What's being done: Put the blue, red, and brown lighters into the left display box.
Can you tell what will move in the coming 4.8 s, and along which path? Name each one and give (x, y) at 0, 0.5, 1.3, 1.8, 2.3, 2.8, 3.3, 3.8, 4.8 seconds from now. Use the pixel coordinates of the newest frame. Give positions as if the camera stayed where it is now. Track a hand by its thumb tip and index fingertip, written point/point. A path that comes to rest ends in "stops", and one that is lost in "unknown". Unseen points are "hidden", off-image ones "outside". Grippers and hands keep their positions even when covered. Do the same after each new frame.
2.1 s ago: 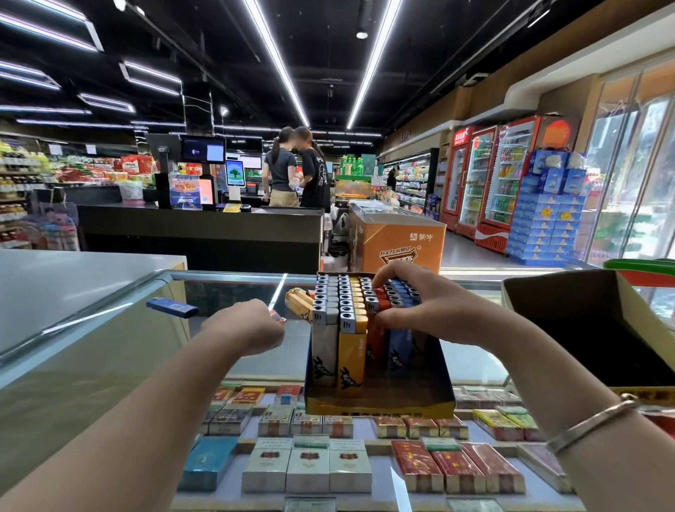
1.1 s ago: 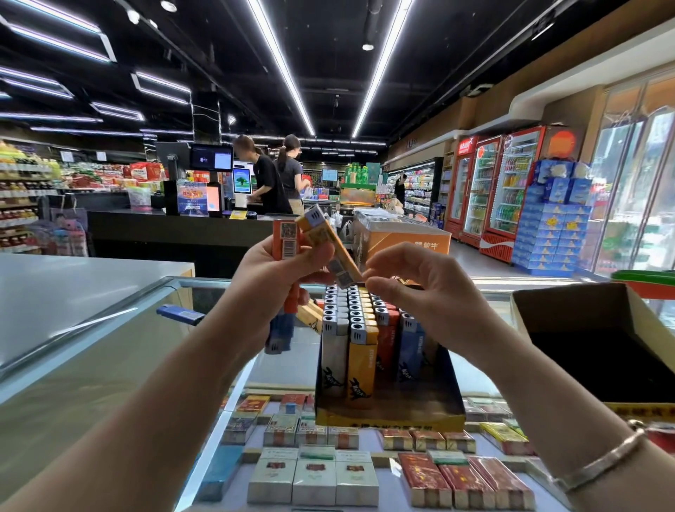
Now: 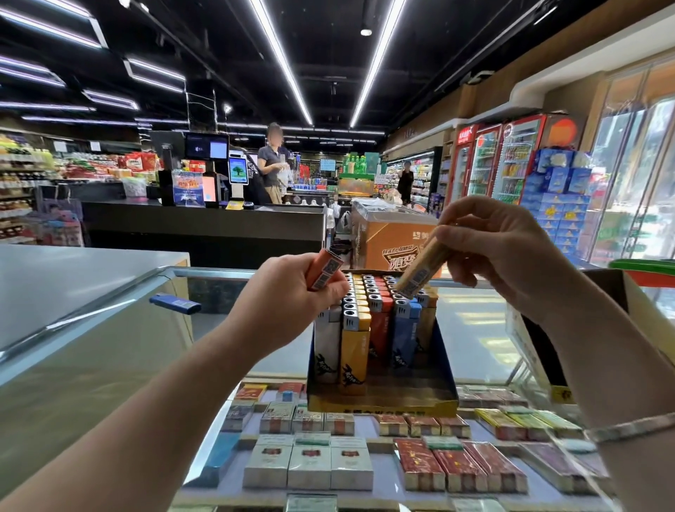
brown lighter: (424, 266) (440, 307) (430, 327) (428, 329) stops
red lighter: (322, 272) (319, 272) (320, 272) (321, 272) (296, 241) (337, 249) (401, 229) (399, 274) (379, 332)
blue lighter: hidden hidden hidden hidden (263, 312) (276, 327) (292, 293) (282, 273) (286, 265)
left hand: (350, 284)/(346, 290) (349, 284)/(345, 289) (347, 286)/(346, 289) (357, 278)/(330, 297) (298, 209)/(302, 230) (337, 234)/(328, 237) (301, 274)/(302, 230) (283, 241)/(275, 226) (281, 228)/(278, 235)
right hand: (438, 238)/(442, 233) (443, 295)/(424, 278) (424, 306)/(407, 295) (421, 309)/(423, 305) (386, 272)/(393, 272) (362, 276)/(357, 241) (432, 210)/(423, 213) (398, 245)/(396, 232) (369, 317)/(376, 305)

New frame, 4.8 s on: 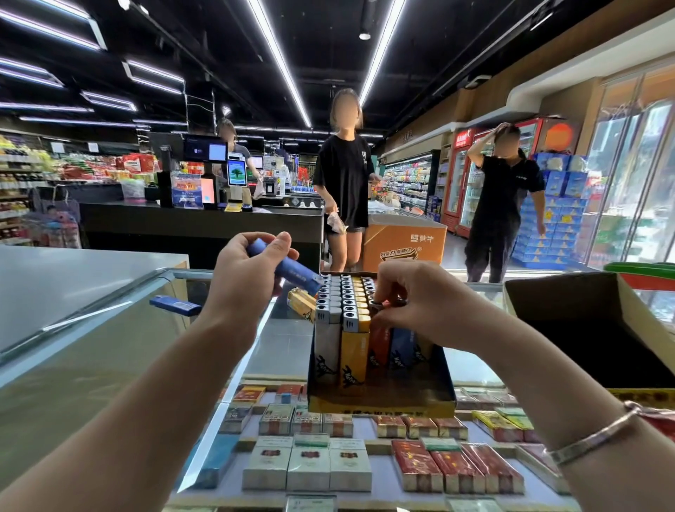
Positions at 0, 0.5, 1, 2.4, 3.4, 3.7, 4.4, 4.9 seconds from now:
blue lighter: (287, 267) (316, 256) (353, 253) (404, 346) stops
left hand: (282, 231)/(278, 238) (308, 246)/(308, 238) (355, 272)/(347, 246) (385, 349)/(394, 296) (285, 303)/(310, 271) (320, 312)/(333, 306) (307, 332)/(298, 316) (289, 326)/(292, 320)
right hand: (369, 318)/(376, 307) (366, 304)/(379, 305) (379, 263)/(377, 243) (397, 326)/(397, 315) (372, 333)/(361, 283) stops

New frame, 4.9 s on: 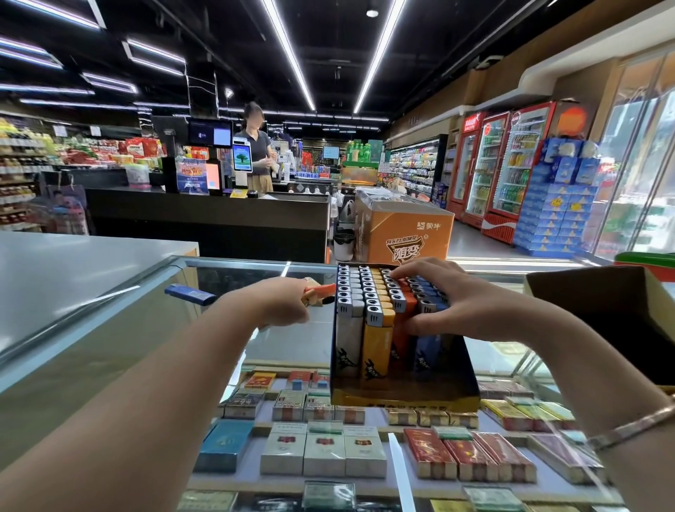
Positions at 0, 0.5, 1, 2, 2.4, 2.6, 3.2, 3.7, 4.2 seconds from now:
red lighter: (321, 291) (306, 220) (393, 249) (408, 332) (406, 342) stops
brown lighter: (312, 299) (279, 256) (289, 264) (311, 283) (314, 282) (321, 277) (357, 245) (387, 233) (475, 257)
brown lighter: hidden (271, 299) hidden hidden hidden (284, 305) (298, 291) (306, 301) (328, 276)
left hand: (304, 316)/(308, 310) (312, 263)/(317, 234) (343, 287)/(385, 217) (324, 226)/(322, 271) (325, 224)/(321, 261) (337, 231)/(322, 247) (352, 240)/(326, 238) (370, 258)/(349, 250) (322, 239)/(334, 220)
right hand: (397, 326)/(381, 276) (399, 287)/(386, 265) (412, 247)/(410, 230) (393, 310)/(394, 293) (392, 320)/(400, 308) (388, 308)/(402, 309) (394, 268)/(392, 258) (424, 241)/(413, 220) (468, 214)/(459, 212)

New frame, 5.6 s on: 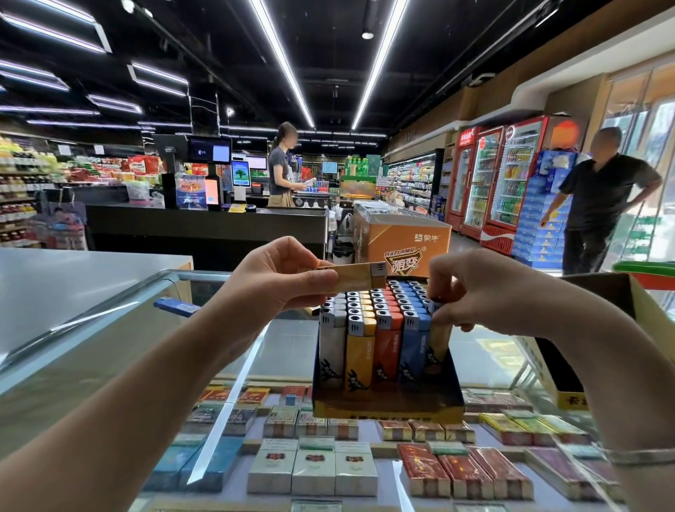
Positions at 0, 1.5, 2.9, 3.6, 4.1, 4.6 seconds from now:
brown lighter: (343, 279) (370, 264) (440, 346) (438, 348) (442, 355) (442, 355)
left hand: (334, 286)/(320, 272) (355, 294)/(359, 254) (378, 358)/(406, 307) (377, 355)/(404, 306) (375, 363)/(359, 272) (310, 284)/(314, 267)
right hand: (426, 321)/(432, 304) (397, 269)/(391, 249) (425, 324)/(428, 310) (425, 330)/(424, 309) (379, 346)/(367, 287) (386, 345)/(374, 289)

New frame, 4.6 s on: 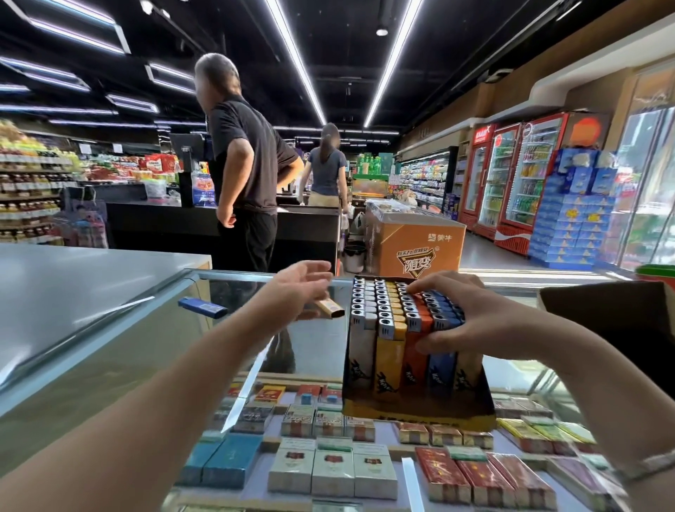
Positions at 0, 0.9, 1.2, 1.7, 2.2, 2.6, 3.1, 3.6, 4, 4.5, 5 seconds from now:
brown lighter: (327, 306) (299, 307) (234, 267) (232, 296) (250, 283) (317, 268) (351, 276) (356, 303) (364, 313) (364, 313) (382, 326)
blue lighter: (202, 307) (202, 307) (211, 312) (225, 319) (238, 326) (353, 271) (401, 285) (451, 344) (454, 363) (450, 369) (460, 371)
left hand: (332, 287)/(336, 270) (292, 311)/(301, 281) (237, 274)/(227, 266) (228, 300)/(223, 301) (256, 309)/(262, 303) (352, 251)/(357, 243) (393, 276)/(386, 272) (388, 301)/(357, 309) (394, 314)/(376, 312) (396, 307)/(378, 309) (414, 330)/(397, 316)
right hand: (411, 351)/(398, 294) (421, 352)/(396, 293) (421, 353)/(398, 295) (417, 354)/(395, 295) (409, 350)/(397, 295) (413, 282)/(401, 266) (405, 266)/(402, 251) (424, 318)/(425, 305) (416, 340)/(425, 328) (429, 348)/(446, 335) (381, 342)/(370, 317)

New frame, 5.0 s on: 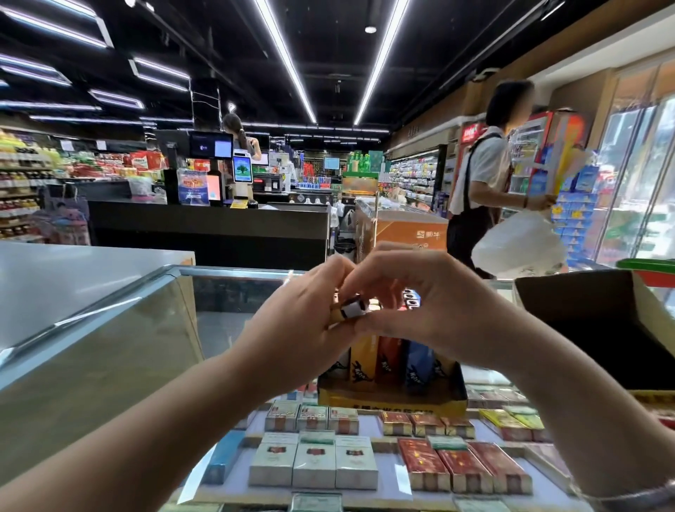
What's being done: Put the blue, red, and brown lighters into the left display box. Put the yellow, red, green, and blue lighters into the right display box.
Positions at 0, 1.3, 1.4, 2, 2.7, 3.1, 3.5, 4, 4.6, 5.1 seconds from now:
brown lighter: (346, 310) (451, 349) (451, 349) (448, 354) (448, 354) (448, 354) (448, 354) (448, 354) hidden hidden
yellow and black display box of lighters: (392, 350) (392, 350) (392, 350) (392, 350) (391, 345) (375, 343) (267, 338) (185, 338) (169, 334) (169, 334)
empty yellow cardboard display box: (599, 333) (599, 333) (599, 333) (599, 333) (599, 333) (599, 333) (599, 333) (599, 333) (599, 333) (646, 345)
left hand: (385, 318)/(368, 304) (372, 355)/(393, 297) (372, 357)/(394, 297) (380, 355)/(393, 286) (368, 369)/(361, 289) (353, 360)/(357, 297) (241, 363)/(252, 297) (120, 373)/(147, 308) (306, 277)/(315, 259) (568, 368)/(547, 328)
right hand: (352, 330)/(340, 304) (438, 332)/(439, 317) (438, 331)/(439, 317) (431, 287)/(446, 284) (456, 395)/(405, 327) (432, 375)/(395, 332) (315, 367)/(293, 333) (211, 365)/(190, 330) (385, 295)/(375, 291) (650, 324)/(641, 305)

